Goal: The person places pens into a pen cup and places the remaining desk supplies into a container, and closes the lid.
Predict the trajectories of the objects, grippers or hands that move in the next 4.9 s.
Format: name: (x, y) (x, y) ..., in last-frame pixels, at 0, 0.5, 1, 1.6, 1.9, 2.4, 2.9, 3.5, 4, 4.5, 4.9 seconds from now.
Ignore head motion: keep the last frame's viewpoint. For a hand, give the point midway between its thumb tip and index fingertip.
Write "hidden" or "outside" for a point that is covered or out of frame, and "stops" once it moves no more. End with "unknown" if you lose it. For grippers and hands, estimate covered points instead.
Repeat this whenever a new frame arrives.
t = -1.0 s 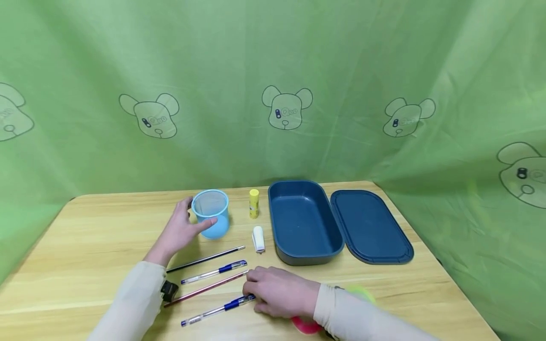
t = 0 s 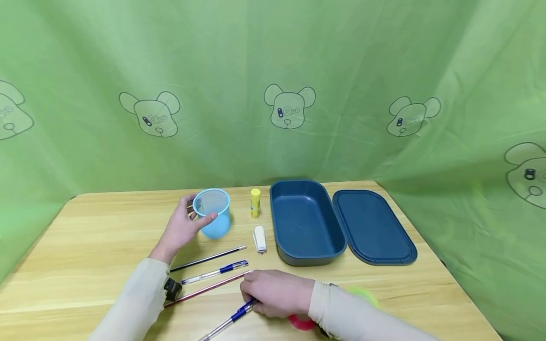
clear pen with blue cap: (230, 321) (240, 309) (247, 267) (249, 219) (250, 203) (241, 188) (234, 188) (226, 201) (219, 209) stops
right hand: (265, 303) (264, 284) (271, 240) (278, 197) (280, 181) (269, 170) (261, 170) (248, 182) (250, 186) (258, 185) (258, 201)

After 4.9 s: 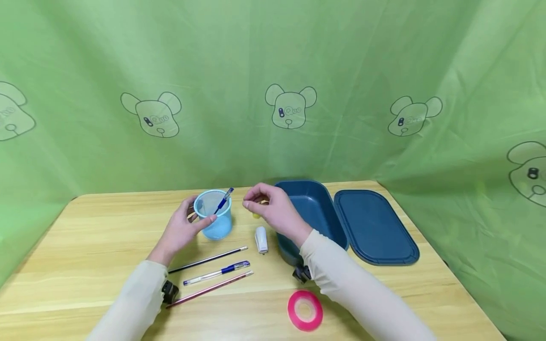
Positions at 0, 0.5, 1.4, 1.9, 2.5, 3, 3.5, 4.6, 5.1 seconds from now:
red pencil: (211, 289) (211, 289) (211, 289) (213, 291) (213, 310) (227, 298) (244, 266) (243, 184) (236, 193)
right hand: (259, 201) (257, 237) (258, 271) (262, 278) (266, 286) (261, 260) (264, 233) (283, 157) (272, 166)

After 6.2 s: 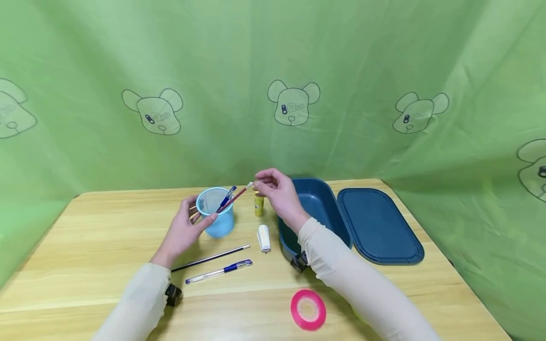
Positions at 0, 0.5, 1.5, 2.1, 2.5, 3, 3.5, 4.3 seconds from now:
clear pen with blue cap: (219, 272) (219, 272) (219, 272) (220, 275) (220, 282) (223, 283) (227, 279) (249, 247)
right hand: (269, 180) (274, 186) (254, 263) (258, 271) (260, 272) (261, 274) (260, 265) (267, 225)

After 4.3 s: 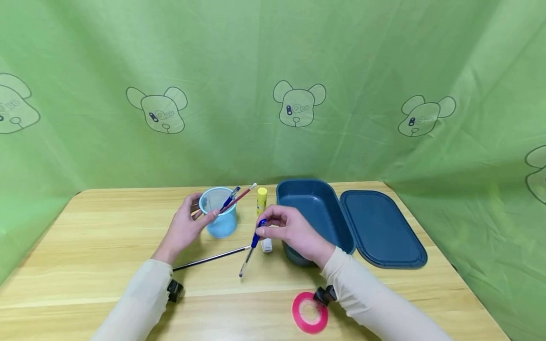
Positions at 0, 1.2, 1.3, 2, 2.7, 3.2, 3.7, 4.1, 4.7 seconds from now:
clear pen with blue cap: (253, 248) (246, 194) (244, 194) (232, 202) (225, 208) stops
right hand: (270, 226) (276, 178) (274, 179) (263, 187) (263, 190) (266, 198) (253, 236) (253, 247) (260, 259)

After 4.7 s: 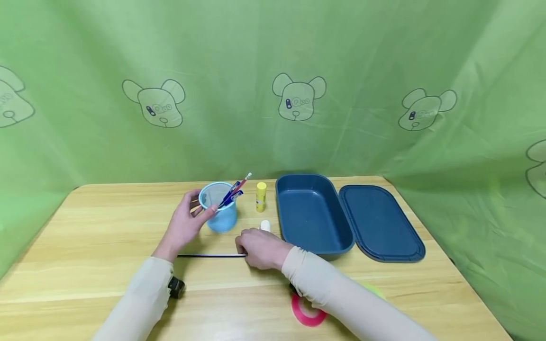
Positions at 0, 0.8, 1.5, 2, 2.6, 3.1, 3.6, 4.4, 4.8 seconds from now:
dark blue pencil: (215, 256) (219, 275) (226, 260) (244, 235) (255, 224) (258, 199) (259, 178) (242, 186) (235, 193)
right hand: (260, 254) (261, 267) (263, 240) (269, 218) (275, 201) (287, 174) (300, 153) (277, 167) (263, 177)

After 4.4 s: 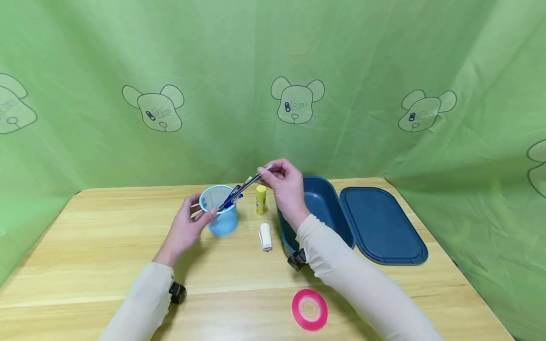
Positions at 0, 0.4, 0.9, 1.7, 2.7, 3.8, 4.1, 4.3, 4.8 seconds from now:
dark blue pencil: (241, 189) (235, 196) stops
left hand: (224, 201) (223, 202) (224, 201) (217, 198) (298, 269) (321, 307) stops
right hand: (276, 170) (263, 180) (262, 184) (297, 182) (351, 196) (355, 206) (355, 206) unknown

